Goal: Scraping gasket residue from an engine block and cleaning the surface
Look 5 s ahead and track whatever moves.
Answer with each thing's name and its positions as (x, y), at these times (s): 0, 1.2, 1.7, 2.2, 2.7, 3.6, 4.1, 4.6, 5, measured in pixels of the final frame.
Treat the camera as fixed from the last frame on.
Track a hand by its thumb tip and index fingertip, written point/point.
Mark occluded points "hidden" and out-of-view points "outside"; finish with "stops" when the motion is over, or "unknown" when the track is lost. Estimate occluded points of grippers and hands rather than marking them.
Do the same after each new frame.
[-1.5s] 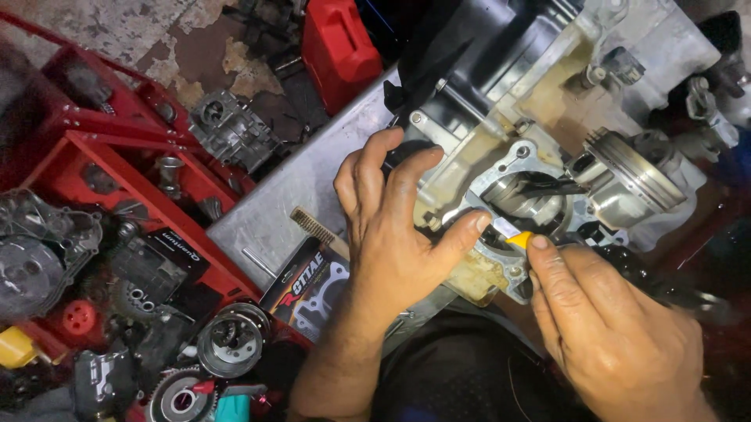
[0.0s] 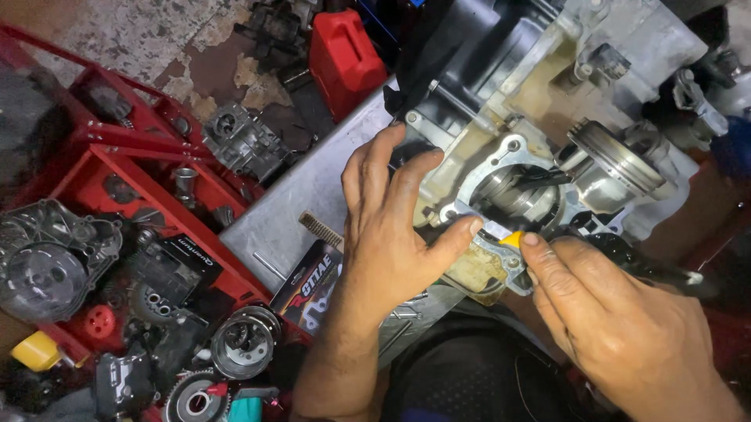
yellow utility knife: (514, 239) (551, 291) (550, 285) (554, 278) (560, 288) (543, 324) (552, 313) (554, 306) (558, 306)
left hand: (477, 220)/(438, 158) (524, 286)/(442, 207) (528, 282)/(438, 204) (532, 269)/(449, 201) (543, 283)/(461, 205) (525, 318)/(468, 219) (535, 312)/(467, 213) (535, 303)/(465, 209) (540, 302)/(462, 206)
right hand: (540, 268)/(529, 234) (573, 315)/(570, 290) (578, 309)/(570, 284) (577, 301)/(574, 277) (583, 314)/(581, 287) (567, 347)/(562, 323) (573, 331)/(569, 311) (574, 326)/(575, 306) (579, 326)/(578, 306)

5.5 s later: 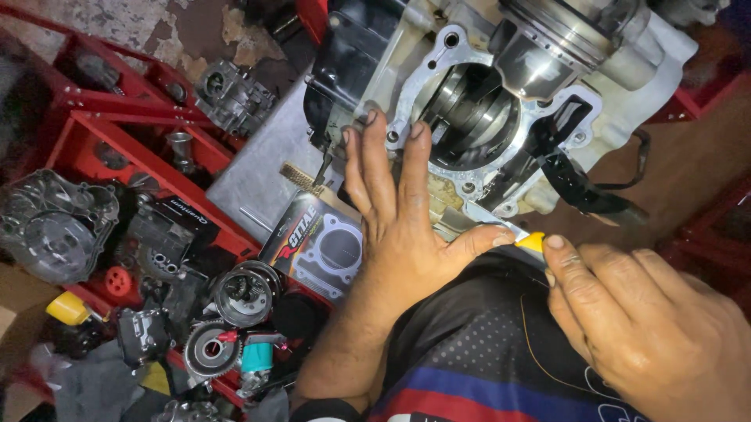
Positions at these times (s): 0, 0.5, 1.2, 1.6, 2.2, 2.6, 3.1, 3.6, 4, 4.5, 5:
yellow utility knife: (533, 241) (538, 236) (537, 238) (529, 233) (524, 225) (522, 219) (555, 250) (561, 246) (556, 249) (564, 245) (565, 245)
left hand: (512, 237)/(420, 130) (518, 233)/(421, 131) (519, 233)/(420, 129) (508, 229)/(417, 129) (502, 223)/(415, 125) (498, 216)/(416, 123) (534, 250)/(434, 131) (544, 241)/(434, 125) (538, 244)/(435, 126) (545, 240)/(440, 120) (546, 239)/(443, 120)
right hand: (559, 261)/(554, 240) (561, 261)/(558, 235) (558, 259)/(557, 237) (552, 253)/(550, 231) (544, 247)/(548, 228) (543, 243)/(542, 222) (577, 272)/(576, 254) (587, 268)/(584, 248) (582, 274)/(579, 246) (587, 273)/(586, 245) (588, 270)/(586, 245)

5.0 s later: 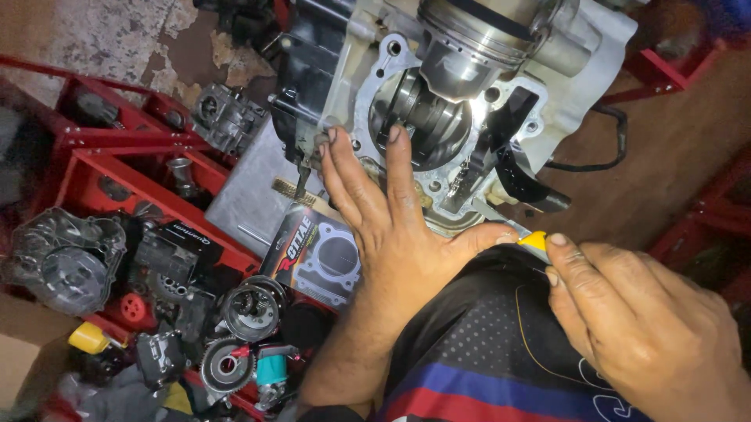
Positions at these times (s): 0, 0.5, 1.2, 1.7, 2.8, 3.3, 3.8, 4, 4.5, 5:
yellow utility knife: (535, 240) (527, 247) (537, 238) (548, 230) (548, 233) (556, 220) (557, 212) (557, 213) (562, 210) (566, 209)
left hand: (514, 236)/(396, 131) (506, 246)/(395, 137) (516, 239)/(393, 136) (529, 225)/(392, 129) (528, 232)/(395, 129) (532, 219)/(399, 115) (540, 208)/(392, 107) (533, 205)/(398, 112) (552, 210)/(406, 111) (552, 203)/(410, 110)
right hand: (560, 264)/(555, 238) (552, 268)/(546, 242) (561, 262)/(557, 236) (573, 251)/(569, 227) (573, 254)/(569, 230) (582, 241)/(576, 219) (586, 233)/(578, 211) (590, 236)/(578, 210) (592, 233)/(585, 207) (593, 235)/(583, 205)

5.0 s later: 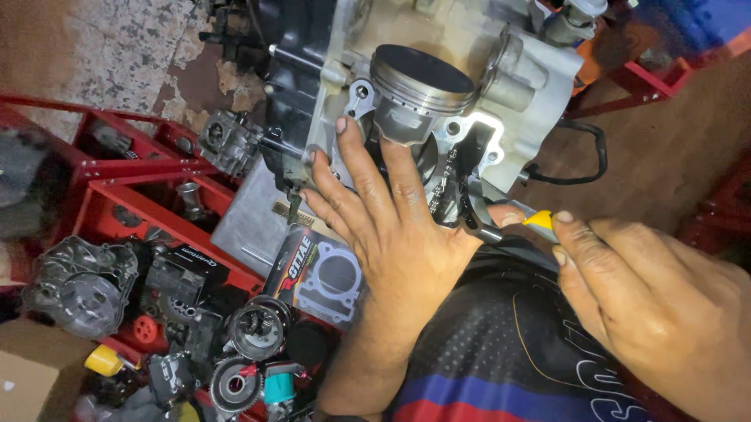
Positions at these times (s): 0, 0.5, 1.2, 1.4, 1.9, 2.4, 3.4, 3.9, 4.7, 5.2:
yellow utility knife: (541, 220) (543, 213) (550, 207) (555, 196) (693, 198) (596, 206) (353, 276) (327, 282) (346, 244) (366, 278)
light grey rag: hidden hidden hidden hidden hidden outside outside outside outside (321, 414)
left hand: (522, 216)/(388, 135) (525, 209)/(376, 130) (534, 204)/(397, 138) (532, 200)/(380, 120) (404, 270)/(306, 251) (437, 370)/(393, 365) (326, 338)/(301, 318) (308, 415)/(289, 410) outside (316, 321)/(324, 313)
right hand: (567, 244)/(557, 216) (570, 236)/(562, 209) (576, 229)/(569, 208) (578, 218)/(578, 196) (687, 216)/(710, 188) (607, 215)/(591, 196) (361, 283)/(342, 278) (334, 283)/(314, 282) (352, 252)/(357, 246) (379, 294)/(363, 263)

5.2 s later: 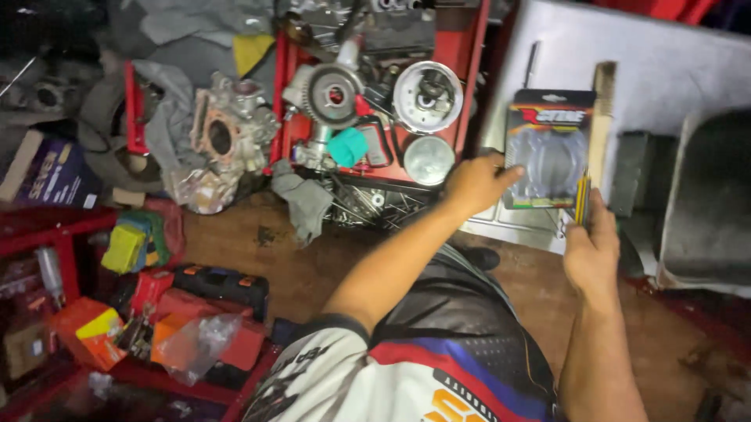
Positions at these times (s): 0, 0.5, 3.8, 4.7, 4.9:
yellow utility knife: (582, 202) (563, 191) hidden hidden hidden
Rottae gasket package: (548, 150) (344, 69) (346, 85) stops
light grey rag: (303, 202) (303, 202) outside outside outside
left hand: (521, 169)/(504, 171) (331, 123)/(333, 121) outside outside outside
right hand: (576, 222)/(596, 191) (562, 215)/(586, 195) outside outside outside

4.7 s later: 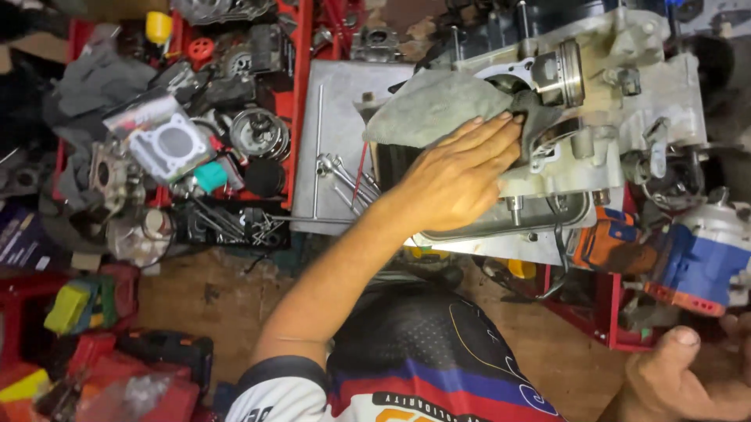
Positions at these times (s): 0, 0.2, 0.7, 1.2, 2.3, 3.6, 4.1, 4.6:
light grey rag: (440, 108) (436, 122) (462, 156) (416, 197) (485, 186) (475, 178) (465, 153) (441, 165)
left hand: (498, 183)/(520, 146) (462, 192)/(479, 157) (500, 226)/(506, 204) (385, 207)/(402, 196) (481, 213)/(487, 188) (491, 155)/(529, 129) (436, 144)/(450, 141) (511, 81)/(511, 80)
right hand: (688, 332)/(726, 321) (680, 338)/(747, 336) (680, 344)/(735, 345) (638, 345)/(681, 348) (574, 336)/(607, 337) (580, 308)/(609, 307) (592, 306)/(618, 304) (611, 330)/(636, 331)

